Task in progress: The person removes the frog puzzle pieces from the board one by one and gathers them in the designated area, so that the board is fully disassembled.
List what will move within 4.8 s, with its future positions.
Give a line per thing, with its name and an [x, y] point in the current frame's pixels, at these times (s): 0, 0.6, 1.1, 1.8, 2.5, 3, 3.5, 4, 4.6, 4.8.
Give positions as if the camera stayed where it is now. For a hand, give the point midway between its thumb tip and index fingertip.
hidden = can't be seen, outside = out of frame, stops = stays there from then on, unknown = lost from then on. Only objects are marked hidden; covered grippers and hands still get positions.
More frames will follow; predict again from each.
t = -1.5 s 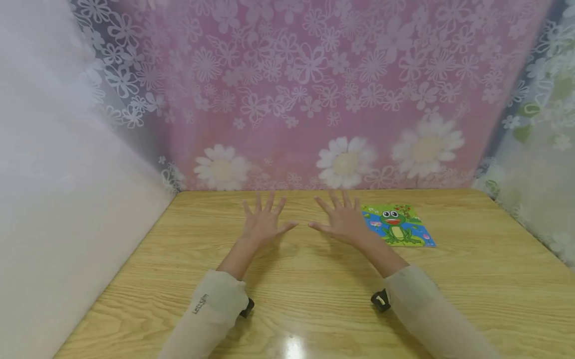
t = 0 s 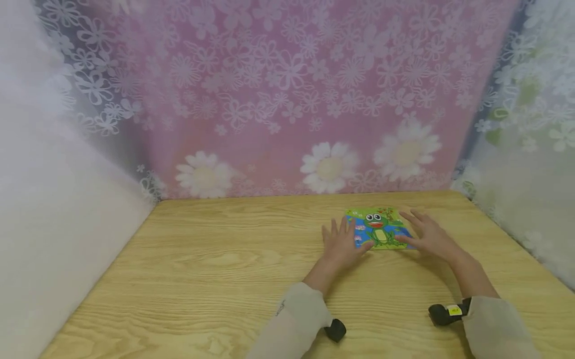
frog puzzle board: [378, 228] [379, 229] [372, 230] [352, 233] [337, 237] [323, 241] [312, 245] [299, 250] [287, 254] [283, 255]
green and blue corner puzzle piece: [355, 214] [356, 215] [350, 217] [331, 219] [315, 223] [302, 227] [292, 231] [280, 234] [268, 238] [264, 238]
frog eyes puzzle piece: [374, 216] [374, 217] [368, 218] [350, 221] [334, 224] [321, 229] [310, 231] [298, 236] [287, 239] [283, 240]
green corner puzzle piece with tree: [390, 213] [390, 214] [383, 215] [365, 218] [350, 221] [338, 224] [327, 228] [316, 233] [305, 237] [302, 237]
left hand: [368, 229] [369, 235] [363, 236] [342, 241] unknown
right hand: [403, 224] [400, 235] [394, 237] [375, 242] [360, 247] [349, 252] [339, 256] [326, 262] [314, 267] [311, 269]

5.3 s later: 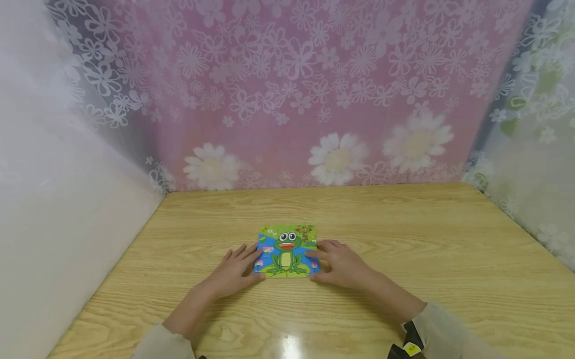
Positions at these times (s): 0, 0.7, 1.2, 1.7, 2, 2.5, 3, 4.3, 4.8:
right hand: [314, 265] [310, 267] [309, 267] [297, 253] [282, 241] [273, 234] stops

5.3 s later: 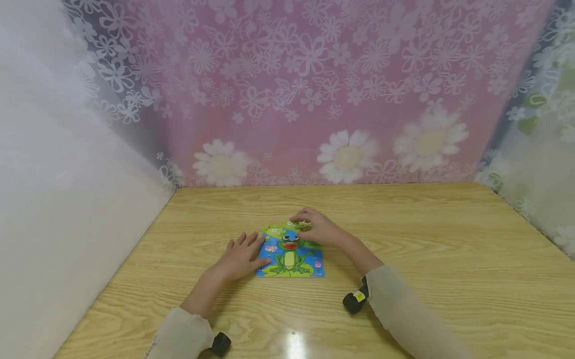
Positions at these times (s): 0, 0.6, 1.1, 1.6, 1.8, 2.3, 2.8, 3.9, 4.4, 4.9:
green and blue corner puzzle piece: [294, 227] [329, 227] [336, 230] stops
right hand: [299, 227] [337, 225] [344, 228] [344, 228] [344, 228] [344, 228] [327, 228] [296, 231] stops

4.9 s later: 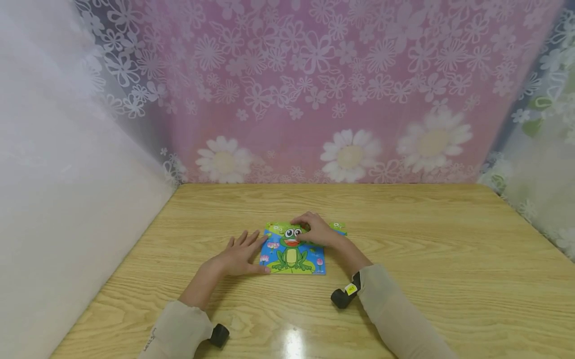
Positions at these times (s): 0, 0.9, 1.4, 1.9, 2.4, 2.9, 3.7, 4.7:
frog eyes puzzle piece: [293, 232] [292, 232] [292, 232] [293, 231] [303, 228] [330, 223] [359, 224] [363, 229]
right hand: [299, 231] [297, 229] [297, 230] [298, 229] [310, 226] [337, 222] [366, 222] [369, 226]

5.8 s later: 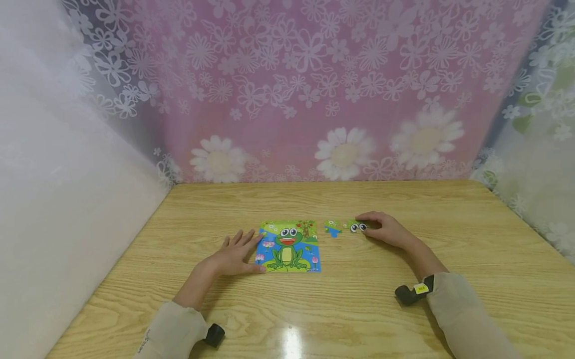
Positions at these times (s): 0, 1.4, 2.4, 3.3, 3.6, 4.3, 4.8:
green corner puzzle piece with tree: [307, 228] [306, 228] [305, 228] [307, 228] [307, 229] [310, 228] [336, 224]
right hand: [365, 224] [307, 228] [307, 227] [307, 229] [307, 229] [316, 224] [343, 221]

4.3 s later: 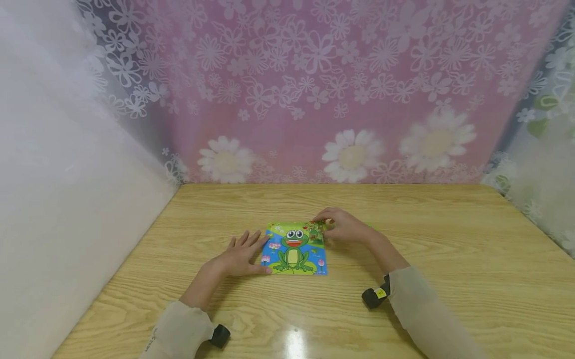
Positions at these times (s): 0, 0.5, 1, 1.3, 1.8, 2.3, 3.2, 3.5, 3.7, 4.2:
green corner puzzle piece with tree: [317, 230] [344, 227] [366, 225] [379, 226] [390, 229] stops
right hand: [323, 226] [350, 224] [372, 223] [384, 223] [396, 225] [395, 228] [395, 227] [393, 224] [386, 222] [351, 223]

